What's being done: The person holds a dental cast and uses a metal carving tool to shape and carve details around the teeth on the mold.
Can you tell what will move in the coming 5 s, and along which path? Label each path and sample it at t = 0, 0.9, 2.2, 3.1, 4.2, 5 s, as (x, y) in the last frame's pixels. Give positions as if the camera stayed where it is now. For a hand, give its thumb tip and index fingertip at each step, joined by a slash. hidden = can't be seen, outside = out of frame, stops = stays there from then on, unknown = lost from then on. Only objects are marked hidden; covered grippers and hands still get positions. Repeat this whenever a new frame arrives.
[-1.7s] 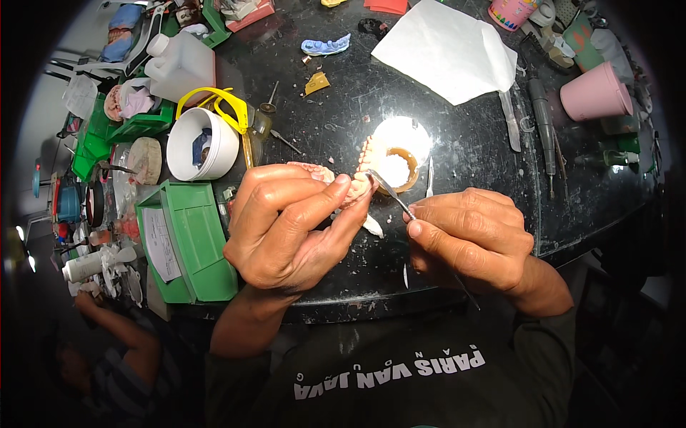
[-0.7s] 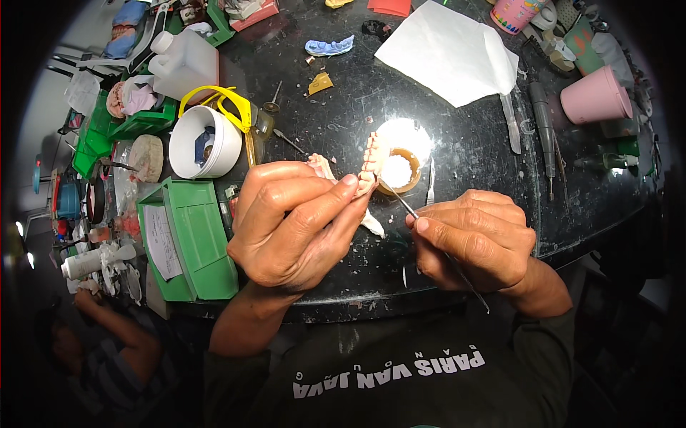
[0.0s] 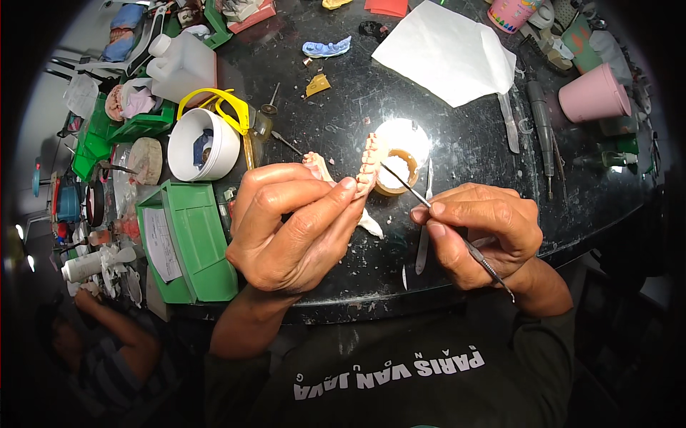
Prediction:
double-ended metal carving tool: (450, 226) (472, 212) (461, 226) (432, 221) (436, 227) (438, 227)
left hand: (349, 183)/(350, 183) (342, 177)/(342, 171) (346, 184)/(347, 176) (357, 184)/(349, 177) (357, 186)/(353, 175) (355, 185)/(351, 169)
right hand: (430, 218)/(432, 205) (437, 188)/(444, 191) (439, 210)/(444, 200) (414, 221)/(418, 207) (417, 219)/(424, 209) (419, 220)/(423, 207)

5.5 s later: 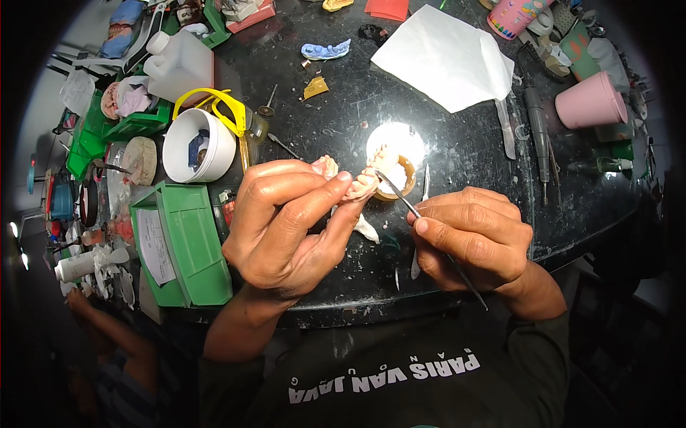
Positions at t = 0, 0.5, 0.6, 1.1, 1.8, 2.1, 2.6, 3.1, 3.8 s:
peach dental cast: (366, 181) (367, 180) (373, 182) (375, 201) (375, 202) (379, 196) (380, 188) (377, 197) (372, 216)
double-ended metal carving tool: (432, 233) (447, 228) (470, 211) (440, 200) (434, 205) (440, 205) (471, 194) (467, 196) (466, 199)
left hand: (355, 186)/(347, 176) (357, 189)/(349, 177) (357, 192)/(352, 181) (369, 201)/(368, 189) (368, 200)/(371, 190) (366, 198)/(369, 187) (370, 198)/(359, 178) (386, 206)/(369, 182) (386, 209)/(382, 190)
right hand: (418, 235)/(420, 217) (424, 227)/(426, 211) (427, 214)/(427, 192) (402, 218)/(400, 188) (403, 219)/(392, 188) (408, 220)/(399, 194) (416, 193)/(426, 160) (416, 180)/(422, 154) (420, 187)/(414, 158)

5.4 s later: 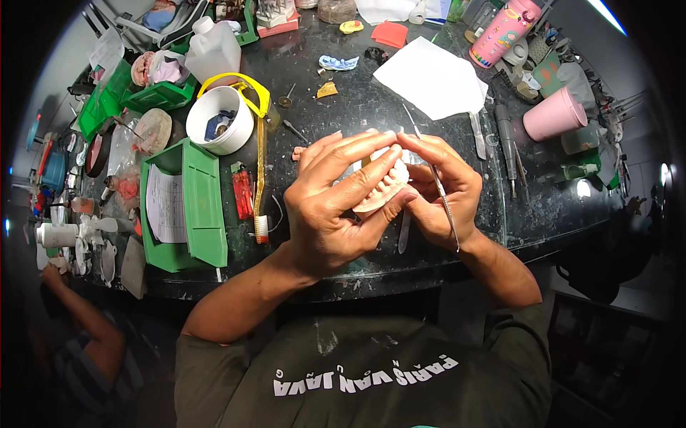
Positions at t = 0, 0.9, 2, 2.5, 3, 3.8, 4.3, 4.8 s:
peach dental cast: (388, 184) (377, 163) (352, 168) (355, 173) (357, 175) (353, 170) (349, 153) (352, 153)
double-ended metal carving tool: (437, 180) (464, 165) (458, 142) (456, 143) (452, 143) (463, 156) (465, 146) (464, 148)
left hand: (405, 193)/(399, 145) (371, 161)/(379, 128) (359, 162)/(364, 132) (361, 167)/(366, 135) (364, 168)/(368, 136) (368, 165)/(371, 132) (360, 153)/(361, 113) (358, 156)/(359, 108)
right hand: (395, 185)/(405, 131) (425, 145)/(421, 126) (414, 139)/(424, 148) (412, 142)/(422, 150) (411, 142)/(421, 151) (431, 146)/(441, 152) (417, 138)/(430, 152) (414, 141)/(427, 152)

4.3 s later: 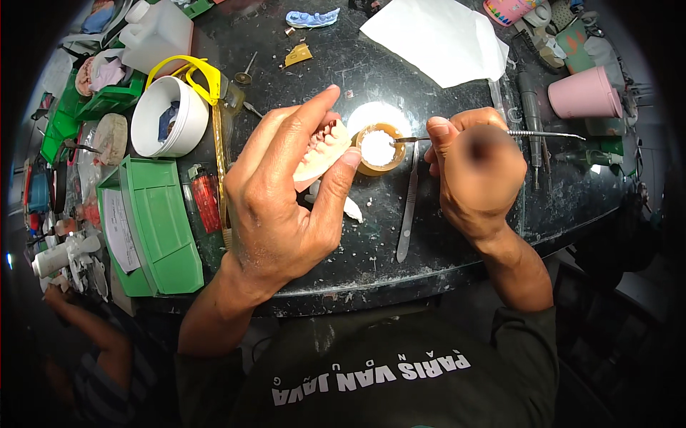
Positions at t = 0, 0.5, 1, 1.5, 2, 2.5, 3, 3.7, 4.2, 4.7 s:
peach dental cast: (326, 149) (329, 152) (334, 144) (344, 154) (358, 159) (365, 168) (366, 170) (367, 168) (366, 168) (371, 170)
double-ended metal carving tool: (490, 134) (489, 137) (487, 140) (486, 133) (492, 207) (470, 206) (467, 207) (471, 207) stops
left hand: (342, 145)/(339, 88) (336, 156)/(335, 82) (339, 154)/(338, 82) (352, 160)/(354, 90) (373, 188)/(359, 94) (389, 204)/(364, 104) (388, 205)/(364, 106) (385, 202)/(363, 104) (388, 205)/(364, 104) (393, 211)/(370, 107)
right hand: (423, 118)/(440, 136) (419, 124)/(437, 136) (416, 129)/(433, 138) (417, 125)/(434, 140) (429, 205)/(460, 172) (408, 216)/(439, 181) (404, 217)/(433, 179) (411, 212)/(441, 179) (411, 223)/(442, 185) (408, 223)/(438, 184)

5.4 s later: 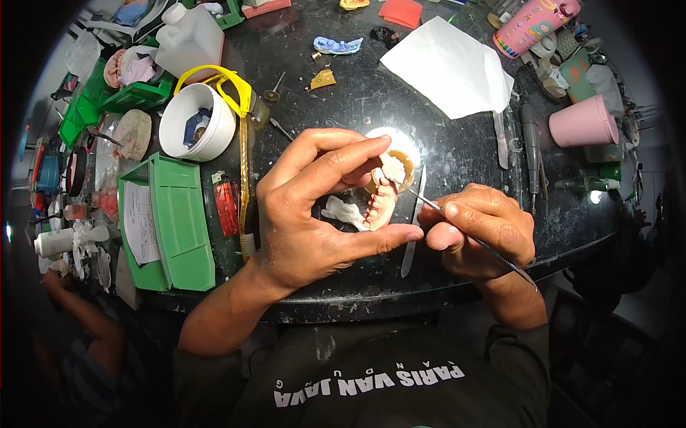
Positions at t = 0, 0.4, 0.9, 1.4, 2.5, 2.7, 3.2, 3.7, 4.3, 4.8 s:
peach dental cast: (385, 190) (385, 190) (385, 188) (384, 189) (388, 191) (386, 193) (389, 192) (336, 146) (353, 159) (387, 190)
double-ended metal carving tool: (467, 230) (467, 230) (465, 227) (465, 228) (468, 198) (448, 197) (492, 189) (446, 191) (452, 189) (441, 205)
left hand: (401, 228)/(388, 136) (403, 229)/(389, 136) (406, 230)/(390, 133) (406, 232)/(390, 135) (394, 222)/(389, 142) (385, 214)/(393, 144) (391, 223)/(392, 149) (349, 161)/(327, 93) (365, 178)/(350, 110) (392, 227)/(398, 158)
right hand: (412, 241)/(441, 208) (415, 240)/(444, 207) (415, 240)/(443, 207) (412, 243)/(441, 208) (433, 215)/(424, 173) (406, 226)/(403, 181) (440, 192)/(450, 154) (423, 194)/(409, 162) (417, 187)/(422, 171) (420, 214)/(399, 191)

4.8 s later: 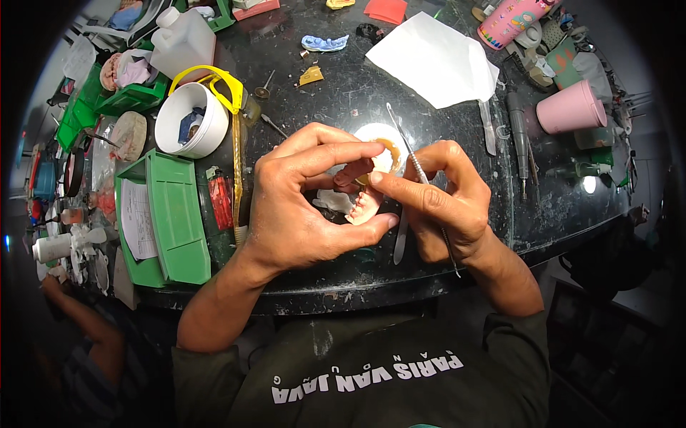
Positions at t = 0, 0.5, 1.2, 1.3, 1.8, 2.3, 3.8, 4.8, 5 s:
peach dental cast: (374, 177) (376, 184) (388, 199) (384, 197) (375, 189) (373, 183) (354, 165) (384, 157) (375, 149)
double-ended metal carving tool: (428, 188) (451, 191) (460, 168) (468, 166) (459, 184) (471, 187) (446, 193) (495, 206) (484, 170)
left hand: (381, 213)/(383, 144) (381, 218)/(385, 147) (384, 224)/(393, 161) (387, 225)/(393, 159) (386, 219)/(378, 149) (386, 211)/(376, 142) (371, 183)/(384, 135) (388, 219)/(363, 112) (380, 201)/(345, 94)
right hand: (408, 199)/(385, 175) (422, 204)/(400, 171) (397, 169)/(420, 115) (415, 158)/(432, 113) (435, 239)/(416, 142) (445, 248)/(432, 134) (398, 184)/(396, 140) (447, 144)/(420, 111) (474, 131)/(454, 114)

